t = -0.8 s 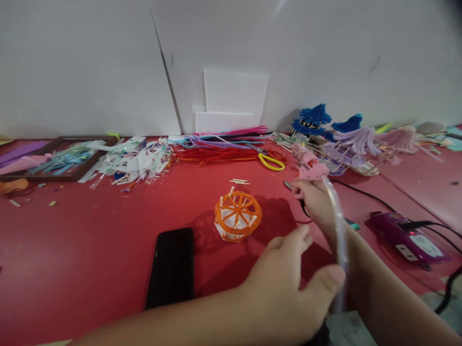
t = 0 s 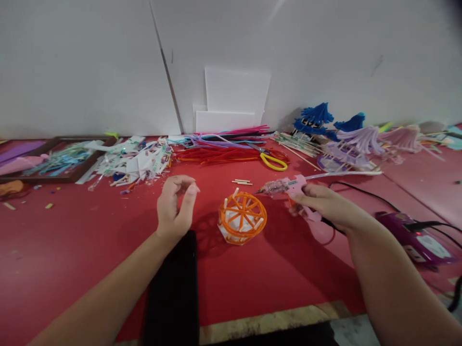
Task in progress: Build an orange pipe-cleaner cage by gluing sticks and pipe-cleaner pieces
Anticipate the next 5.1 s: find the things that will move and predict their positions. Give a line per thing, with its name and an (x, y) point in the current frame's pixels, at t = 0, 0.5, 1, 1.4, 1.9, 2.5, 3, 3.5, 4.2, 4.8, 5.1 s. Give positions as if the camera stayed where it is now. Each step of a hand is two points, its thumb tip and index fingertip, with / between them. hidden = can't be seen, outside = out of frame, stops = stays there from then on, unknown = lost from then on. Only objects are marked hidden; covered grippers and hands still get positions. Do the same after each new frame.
pink hot glue gun: (292, 189) (289, 201) stops
short wooden stick: (240, 182) (240, 182) (240, 182) (235, 182) (247, 160) (244, 188) (246, 190) (245, 191) stops
left hand: (194, 184)/(193, 181) (213, 194)/(216, 190) (234, 254)/(224, 188) (234, 256)/(225, 189) (236, 256)/(228, 191) (236, 244)/(230, 193) (237, 242)/(232, 195) (236, 242)/(232, 196) (231, 233)/(233, 193) stops
right hand: (284, 195)/(292, 206) (283, 189)/(289, 194) (243, 183)/(241, 186) (241, 183)/(240, 185) (245, 161)/(243, 159) (248, 190)/(249, 186) (249, 191)/(248, 187) (248, 193)/(247, 189) stops

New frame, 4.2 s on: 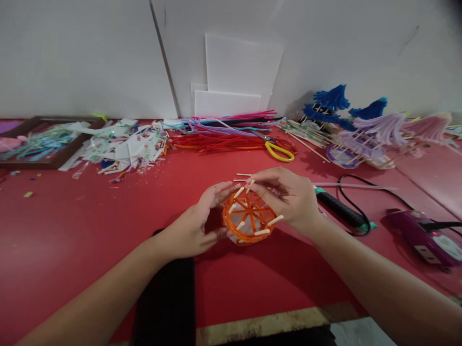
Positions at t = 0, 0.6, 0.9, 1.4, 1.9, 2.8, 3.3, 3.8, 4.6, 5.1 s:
orange pipe-cleaner cage: (248, 216) (248, 217) (248, 217) (248, 217) (248, 217) (251, 222) (242, 225) stops
short wooden stick: (250, 186) (249, 187) (248, 187) (248, 187) (248, 187) (250, 189) (237, 193) stops
left hand: (231, 229)/(235, 186) (229, 227)/(235, 187) (229, 228)/(236, 188) (228, 227)/(235, 187) (230, 227)/(235, 186) (232, 236)/(235, 189) (219, 219)/(227, 191) (230, 213)/(238, 212) (226, 205)/(228, 211) (224, 205)/(228, 213)
right hand: (252, 186)/(249, 183) (252, 187)/(248, 184) (251, 186)/(248, 183) (252, 186)/(247, 184) (252, 186)/(247, 184) (276, 180)/(269, 160) (313, 199)/(320, 206) (308, 211)/(307, 206) stops

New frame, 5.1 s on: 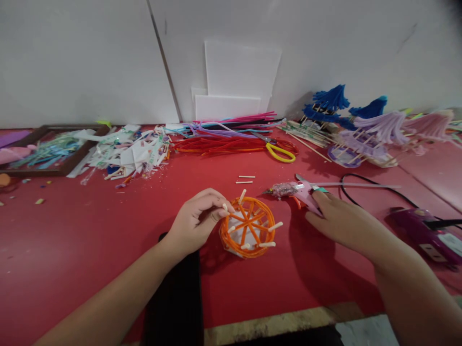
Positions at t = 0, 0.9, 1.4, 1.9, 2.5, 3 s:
pink hot glue gun: (298, 192) (327, 162) (329, 159) (318, 191) (309, 199) (309, 199)
left hand: (228, 208)/(232, 216) (227, 213)/(233, 207) (247, 271)/(243, 198) (247, 284)/(247, 201) (249, 277)/(244, 201) (251, 279)/(243, 200)
right hand: (310, 209)/(310, 203) (313, 186)/(329, 180) (302, 178)/(309, 186) (305, 202)/(303, 200) (303, 210)/(308, 215) (301, 209)/(306, 214)

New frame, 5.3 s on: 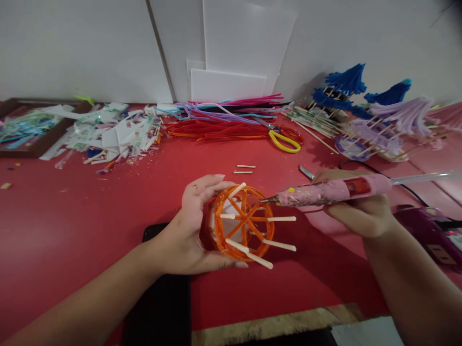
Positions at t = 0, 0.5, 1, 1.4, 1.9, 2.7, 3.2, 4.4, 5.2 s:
orange pipe-cleaner cage: (243, 224) (241, 224) (245, 225) (245, 228) (247, 232) stops
pink hot glue gun: hidden hidden hidden (295, 179) (288, 188) stops
short wooden stick: (238, 190) (244, 194) (233, 193) (232, 197) (233, 199) stops
short wooden stick: (246, 166) (246, 166) (246, 166) (246, 166) (251, 161) (259, 150) (249, 189) (248, 195) (252, 194)
left hand: (245, 272)/(238, 189) (243, 270)/(239, 187) (240, 282)/(235, 187) (238, 279)/(237, 192) (237, 284)/(231, 184) (230, 310)/(231, 185) (240, 294)/(234, 179) (238, 288)/(244, 194) (237, 288)/(244, 191)

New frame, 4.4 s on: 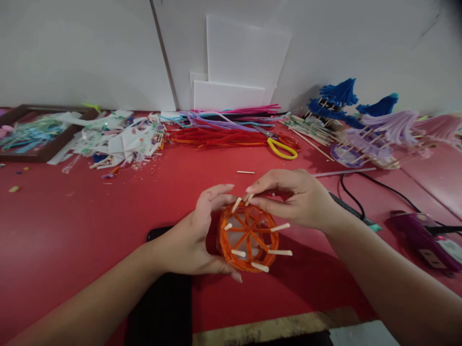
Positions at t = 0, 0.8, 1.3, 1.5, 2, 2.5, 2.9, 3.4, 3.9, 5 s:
short wooden stick: (236, 205) (236, 205) (230, 211) (230, 214) stops
short wooden stick: (245, 172) (245, 172) (249, 170) (250, 169) (264, 202) (261, 207) stops
left hand: (238, 290)/(245, 199) (237, 289)/(244, 196) (236, 300)/(238, 192) (236, 296)/(243, 196) (236, 298)/(246, 204) (237, 293)/(247, 205) (238, 295)/(249, 206) (238, 294)/(249, 206) (237, 294)/(245, 205) (227, 314)/(235, 196)
right hand: (252, 201)/(247, 199) (257, 159)/(251, 150) (246, 169)/(239, 170) (248, 173)/(246, 171) (265, 204)/(264, 193) (264, 209)/(261, 202) (264, 210)/(260, 204) (264, 213)/(260, 207) (265, 214)/(262, 211) (331, 168)/(325, 164)

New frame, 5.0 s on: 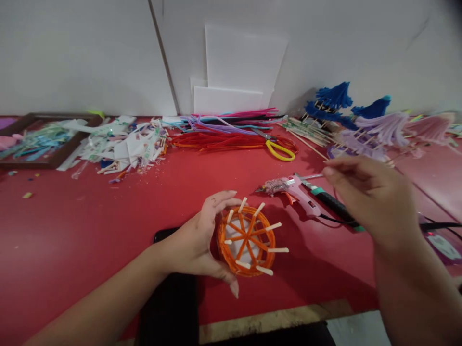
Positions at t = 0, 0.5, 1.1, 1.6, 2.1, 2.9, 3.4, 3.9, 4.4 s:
pink hot glue gun: (292, 190) (294, 182) (292, 145) (284, 147) (287, 162) (306, 158) (311, 154) stops
left hand: (231, 306)/(236, 198) (205, 309)/(217, 189) (181, 185)/(193, 171) (179, 181)/(188, 176) (189, 182)/(194, 178) (212, 303)/(222, 185) (248, 309)/(228, 201) (228, 255)/(228, 235) (231, 281)/(220, 212)
right hand: (324, 171)/(319, 167) (301, 200)/(299, 191) (278, 172)/(285, 161) (281, 166)/(278, 161) (285, 173)/(283, 168) (311, 181)/(302, 173) (290, 234)/(284, 233) (281, 255)/(268, 246) (290, 252)/(282, 238)

